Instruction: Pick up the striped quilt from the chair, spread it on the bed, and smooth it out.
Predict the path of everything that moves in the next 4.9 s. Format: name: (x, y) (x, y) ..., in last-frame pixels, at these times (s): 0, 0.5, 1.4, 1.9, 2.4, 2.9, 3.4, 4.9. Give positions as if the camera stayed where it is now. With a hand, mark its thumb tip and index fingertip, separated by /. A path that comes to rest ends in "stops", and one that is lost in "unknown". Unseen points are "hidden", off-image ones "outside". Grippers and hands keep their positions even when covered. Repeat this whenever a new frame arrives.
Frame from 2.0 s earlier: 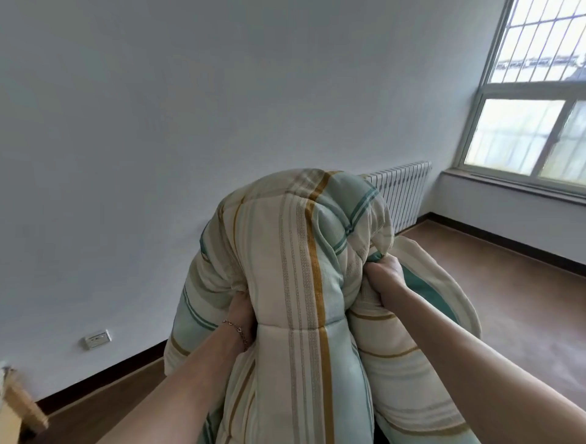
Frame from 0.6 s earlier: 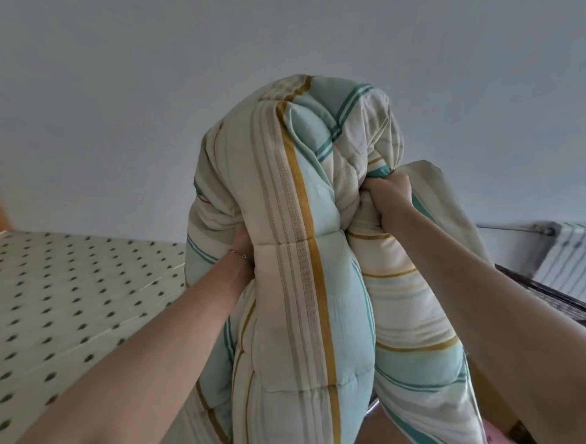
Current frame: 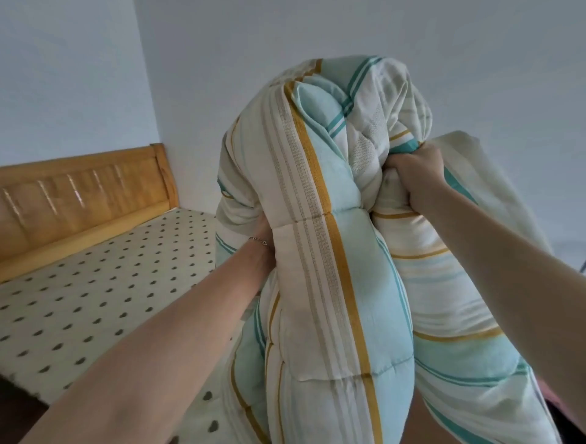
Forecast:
striped quilt: (343, 252) (189, 246) (113, 220) (114, 208) (122, 205) (129, 265) (134, 264) (122, 251)
left hand: (279, 211)/(288, 222) (144, 207)/(140, 217) (90, 183)/(92, 188) (96, 181)/(96, 184) (112, 178)/(114, 181) (129, 239)/(129, 248) (128, 258)/(127, 255) (105, 232)/(117, 222)
right hand: (381, 165)/(385, 153) (226, 177)/(229, 166) (151, 174)/(152, 167) (144, 172)/(145, 166) (147, 174)/(152, 172) (168, 264)/(180, 266) (156, 275)/(180, 280) (104, 269)/(139, 254)

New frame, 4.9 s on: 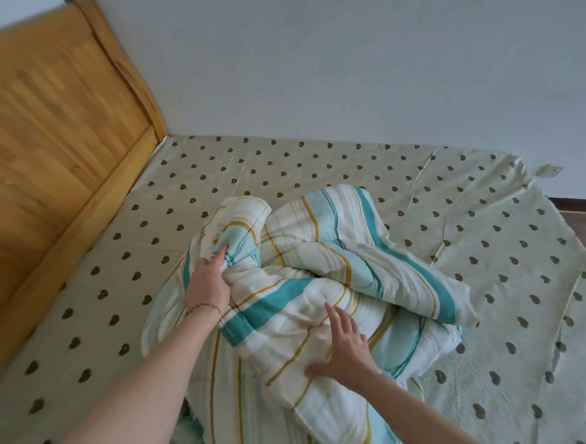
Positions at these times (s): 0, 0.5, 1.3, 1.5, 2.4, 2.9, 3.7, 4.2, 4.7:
striped quilt: (298, 311) (303, 324) (294, 323) (301, 319) (405, 284) (408, 305) (365, 311) (412, 280) (420, 294)
left hand: (213, 275)/(220, 241) (220, 330)/(214, 304) (256, 332)/(226, 290) (297, 317)/(301, 289) (284, 218)/(278, 221) (345, 277)/(365, 234) (291, 325)/(298, 323) (242, 266)/(242, 268) (305, 235)/(315, 225)
right hand: (302, 370)/(327, 300) (287, 348)/(277, 297) (302, 284)/(289, 261) (303, 285)/(292, 264) (518, 171)/(515, 189) (461, 282)/(454, 251) (374, 303)/(369, 291) (552, 175)/(540, 166) (569, 217)/outside

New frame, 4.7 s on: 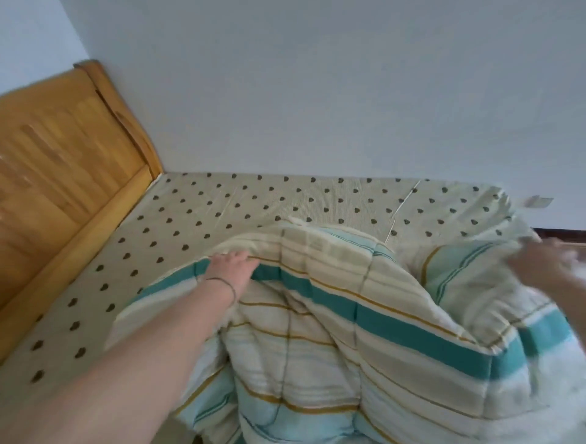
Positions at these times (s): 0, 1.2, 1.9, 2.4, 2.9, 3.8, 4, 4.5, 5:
striped quilt: (353, 334) (266, 332) (279, 331) (262, 323) (253, 324) (55, 309) (33, 296) (29, 253) (121, 239)
left hand: (238, 272)/(253, 261) (177, 327)/(151, 314) (180, 384)/(185, 366) (192, 335)/(186, 359) (190, 369)/(191, 355) outside outside outside (63, 205)/(36, 192)
right hand: (502, 254)/(524, 246) (283, 267)/(279, 244) (216, 308)/(238, 300) (215, 310)/(236, 284) (242, 303)/(245, 303) (33, 161)/(27, 164) (12, 150)/(7, 154) (39, 125)/(24, 128) (83, 172)/(109, 163)

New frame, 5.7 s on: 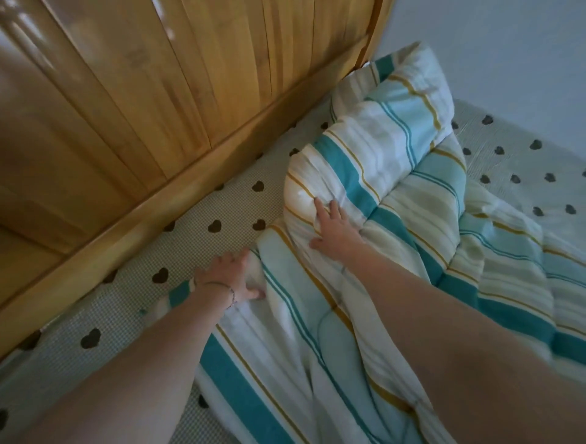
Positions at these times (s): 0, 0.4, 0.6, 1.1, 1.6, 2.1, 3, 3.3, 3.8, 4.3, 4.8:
striped quilt: (394, 284) (365, 289) (326, 272) (255, 340) (257, 390) (273, 428) outside (323, 434) outside outside outside
left hand: (264, 292)/(243, 245) (193, 290)/(205, 281) unknown
right hand: (311, 242)/(319, 196) (303, 211)/(306, 201) (222, 212)/(229, 202) (147, 364)/(178, 321) outside outside outside outside outside outside outside

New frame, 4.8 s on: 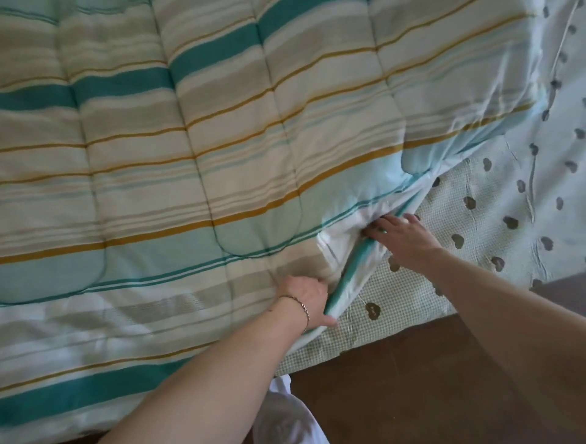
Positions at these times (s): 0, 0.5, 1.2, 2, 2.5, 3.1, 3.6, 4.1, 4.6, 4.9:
striped quilt: (220, 156) (273, 157) (240, 147) (75, 110) (75, 110) (156, 42) (139, 41) (136, 55) (125, 42) outside
left hand: (339, 321)/(318, 290) (328, 324)/(326, 328) (162, 289)/(174, 224) outside outside (130, 62)/(90, 11) (125, 46)/(84, 6) (126, 46)/(93, 13) (123, 51)/(94, 14) outside
right hand: (390, 256)/(369, 230) (397, 294)/(399, 291) (267, 263)/(265, 229) (102, 153)/(119, 146) (142, 33)/(135, 5) (184, 45)/outside (179, 39)/outside (174, 34)/outside (174, 32)/outside outside

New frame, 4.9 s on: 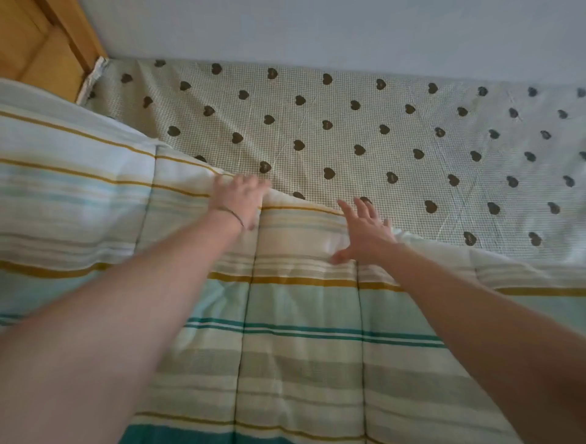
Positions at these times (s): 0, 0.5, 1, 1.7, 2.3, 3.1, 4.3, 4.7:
striped quilt: (293, 339) (265, 379) (242, 418) (260, 405) (265, 247) (219, 250) (239, 265) (236, 273)
left hand: (254, 222)/(262, 184) (193, 258)/(204, 240) (161, 413)/(157, 351) (215, 307)/(209, 284) outside (73, 83)/(58, 127) (193, 202)/(175, 165) (187, 234)/(205, 226)
right hand: (329, 261)/(342, 200) (337, 290)/(328, 266) (318, 425)/(295, 386) (314, 323)/(330, 317) outside (286, 237)/(316, 206) (299, 233)/(316, 220) (288, 184)/(249, 141)

